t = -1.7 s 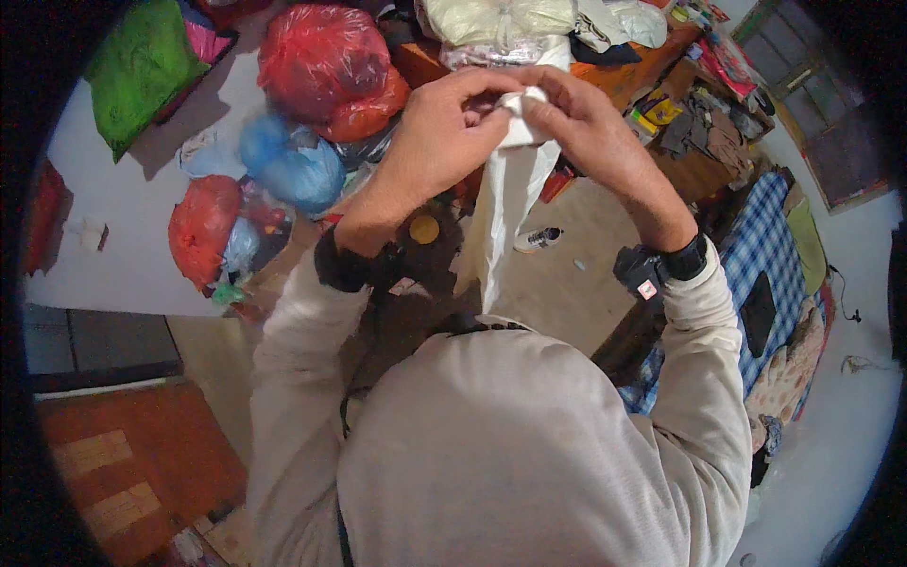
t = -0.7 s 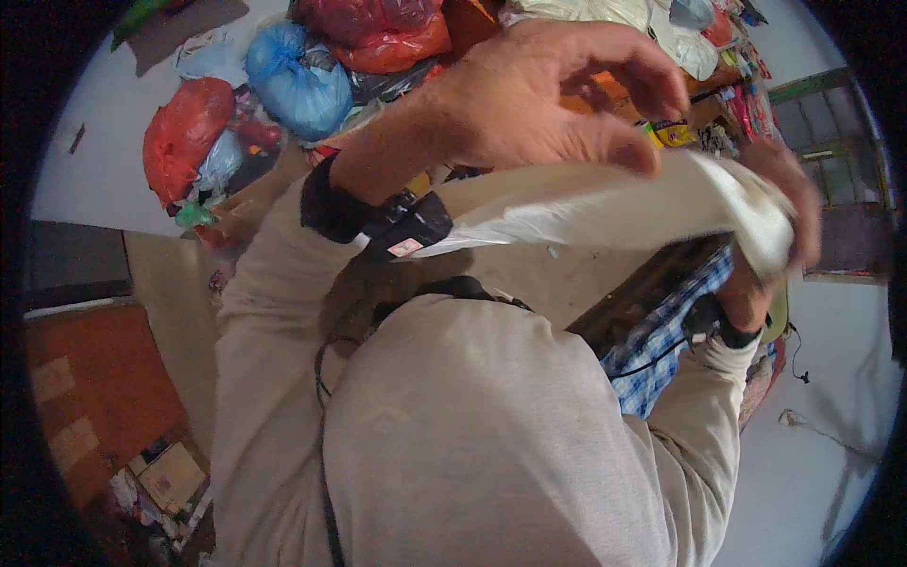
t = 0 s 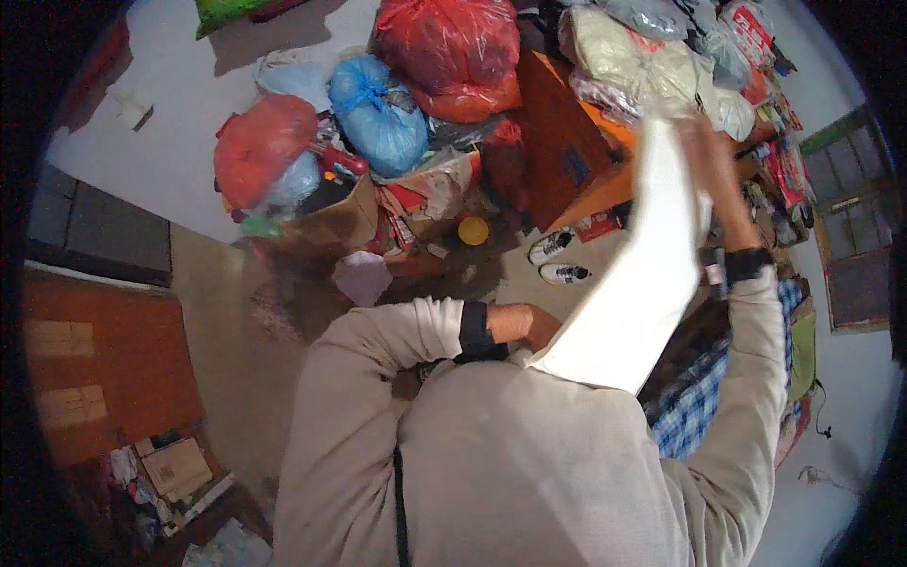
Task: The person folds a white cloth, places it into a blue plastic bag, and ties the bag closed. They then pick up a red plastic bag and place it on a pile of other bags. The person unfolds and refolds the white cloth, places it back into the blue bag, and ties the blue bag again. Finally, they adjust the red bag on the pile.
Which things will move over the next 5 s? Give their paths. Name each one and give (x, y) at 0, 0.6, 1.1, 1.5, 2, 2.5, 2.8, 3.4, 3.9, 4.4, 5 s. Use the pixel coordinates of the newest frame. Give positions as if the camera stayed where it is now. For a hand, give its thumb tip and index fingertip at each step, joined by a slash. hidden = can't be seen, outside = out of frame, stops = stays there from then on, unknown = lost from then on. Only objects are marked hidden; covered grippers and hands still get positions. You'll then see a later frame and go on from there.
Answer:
white cloth: (645, 283) (521, 320) (523, 318) (526, 312) (523, 329) (536, 323) (530, 316) (650, 274) (530, 339) (506, 336) (580, 251)
left hand: (573, 360)/(582, 356) (529, 334)/(547, 331) (467, 333)/(486, 307) (439, 293)/(462, 270) (444, 339)/(465, 324) (475, 331)/(500, 326) (463, 331)/(513, 318) (521, 314)/(542, 302) (493, 334)/(510, 323) (456, 329)/(478, 315) (424, 177)/(448, 166)
right hand: (690, 133)/(693, 109) (558, 362)/(543, 302) (633, 309)/(605, 296) (608, 364)/(579, 319) (608, 359)/(593, 351) (588, 363)/(605, 291) (578, 329)/(580, 310) (752, 256)/(764, 240) (512, 316)/(498, 305) (565, 388)/(537, 310) (635, 234)/(619, 228)

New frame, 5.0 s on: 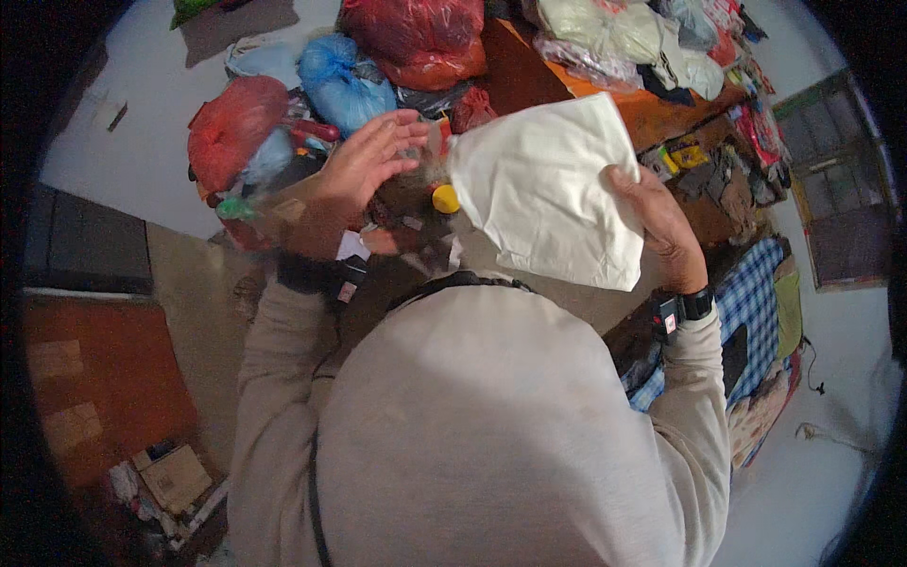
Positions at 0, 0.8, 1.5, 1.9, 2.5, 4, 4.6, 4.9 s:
white cloth: (553, 191) (549, 147) (540, 187) (520, 193) (492, 179) (478, 133) (467, 155) (474, 180)
left hand: (392, 126)/(416, 118) (424, 193)/(437, 182) (507, 151)/(521, 131) (529, 131)/(553, 113) (406, 140)/(441, 137) (430, 133)/(428, 110) (401, 139)/(409, 134) (350, 130)/(415, 141)
right hand: (606, 169)/(590, 169) (636, 140)/(600, 136) (588, 169)/(562, 168) (580, 169)/(547, 167) (570, 171)/(535, 171) (528, 173)/(519, 155) (521, 192)/(525, 174) (541, 190)/(524, 178)

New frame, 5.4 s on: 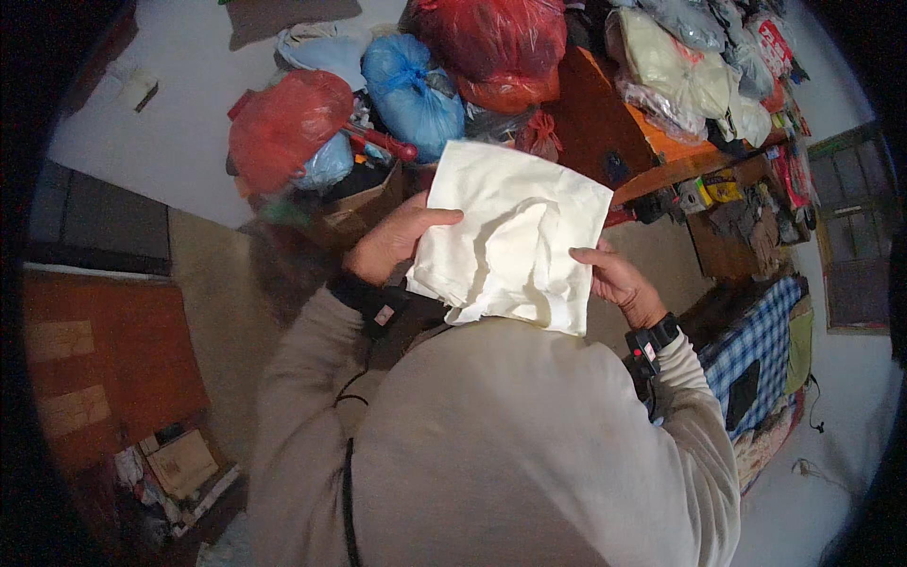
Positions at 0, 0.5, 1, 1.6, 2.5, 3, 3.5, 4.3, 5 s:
white cloth: (510, 238) (500, 204) (503, 146) (550, 152) (405, 113) (405, 123) (548, 144) (435, 152) (456, 1)
blue plastic bag: (412, 96) (412, 96) (412, 96) (418, 96) (413, 64) (404, 66) (408, 75) (393, 58) (369, 48)
left hand: (465, 217)/(478, 194) (390, 149)/(438, 157) (496, 141)/(499, 126) (429, 81)/(432, 73) (410, 30)/(416, 28) (402, 93)/(422, 79) (364, 22)/(369, 22) outside outside
right hand: (576, 249)/(561, 233) (572, 220)/(568, 216) (575, 191)/(555, 148) (557, 161)/(551, 144) (418, 119)/(415, 108) (432, 128)/(424, 114) (552, 150)/(550, 133) (463, 145)/(463, 142) (442, 26)/outside

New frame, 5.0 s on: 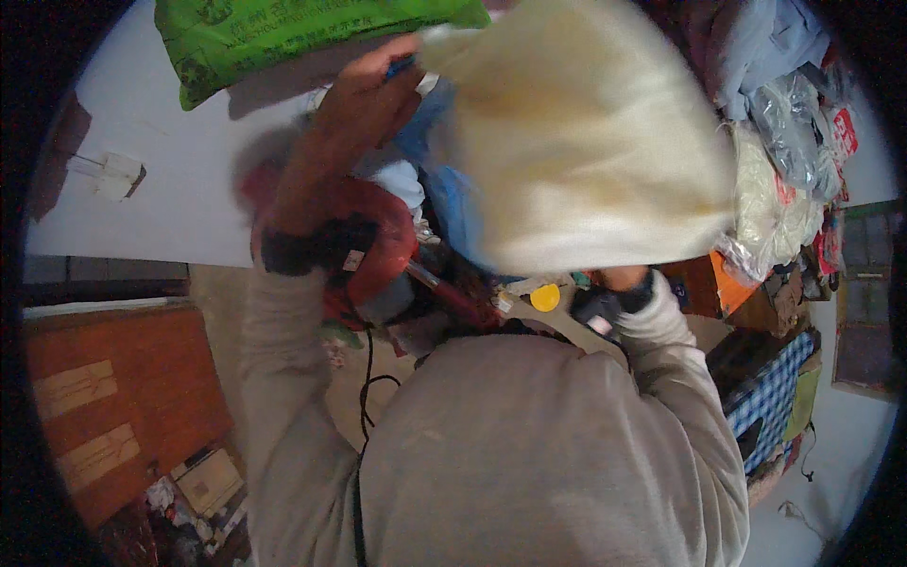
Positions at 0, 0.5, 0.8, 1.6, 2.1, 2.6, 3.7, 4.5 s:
white cloth: (581, 142) (465, 181) (429, 211) (476, 177) (464, 156) (486, 166) hidden hidden
blue plastic bag: (442, 177) (469, 207) (457, 179) (487, 202) (488, 196) (502, 215) (510, 206) (546, 201)
left hand: (424, 71)/(448, 38) (429, 51)/(456, 41) (455, 71)/(487, 50) (438, 55)/(470, 40) (432, 74)/(448, 44) (410, 100)/(422, 118) (502, 172)/(499, 190) (483, 173)/(491, 168)
right hand: (555, 179)/(560, 134) (495, 208)/(484, 190) (444, 248)/(433, 227) (495, 234)/(490, 207) (489, 194)/(507, 169) (551, 231)/(539, 218) (524, 204)/(513, 175) (506, 221)/(507, 212)

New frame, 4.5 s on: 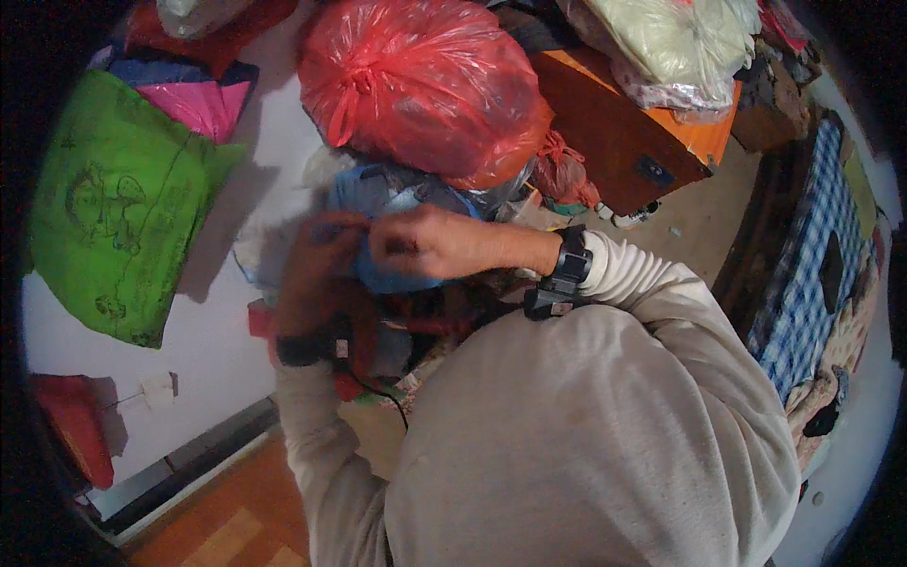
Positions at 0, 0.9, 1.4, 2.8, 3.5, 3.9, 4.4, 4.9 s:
large red plastic bag: (418, 85) (418, 85) (418, 85) (418, 85) (418, 85) (418, 85) (399, 82) (423, 79)
left hand: (356, 236)/(361, 224) (329, 214)/(335, 197) (351, 227)/(356, 207) (403, 217)/(406, 205) (414, 193)/(408, 182) (397, 240)/(398, 229) (366, 232)/(366, 207) (366, 242)/(367, 224)
right hand: (393, 264)/(390, 255) (433, 194)/(441, 201) (484, 233)/(496, 236) (432, 236)/(422, 232) (425, 182)/(414, 178) (419, 196)/(405, 193) (376, 96)/(362, 55) (401, 7)/(397, 2)

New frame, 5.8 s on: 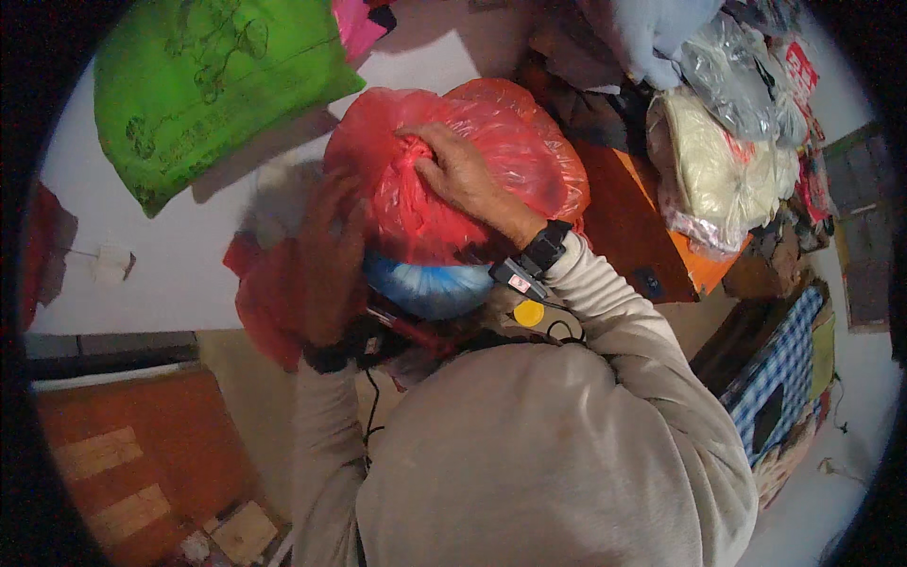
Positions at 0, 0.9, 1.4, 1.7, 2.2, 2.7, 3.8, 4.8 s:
large red plastic bag: (425, 181) (432, 186) (436, 191) (443, 190) (458, 197) (455, 197) (448, 199) (448, 206)
left hand: (362, 215)/(360, 192) (412, 168)/(411, 156) (402, 164)/(409, 161) (403, 183)/(407, 173) (418, 204)/(412, 171) (398, 208)/(399, 178) (213, 196)/(235, 195) (280, 239)/(250, 186)
right hand: (419, 167)/(408, 134) (436, 163)/(429, 150) (436, 188)/(425, 165) (426, 158)/(424, 150) (430, 111)/(416, 103) (458, 140)/(447, 126) (628, 176)/(633, 151) (681, 224)/(660, 176)

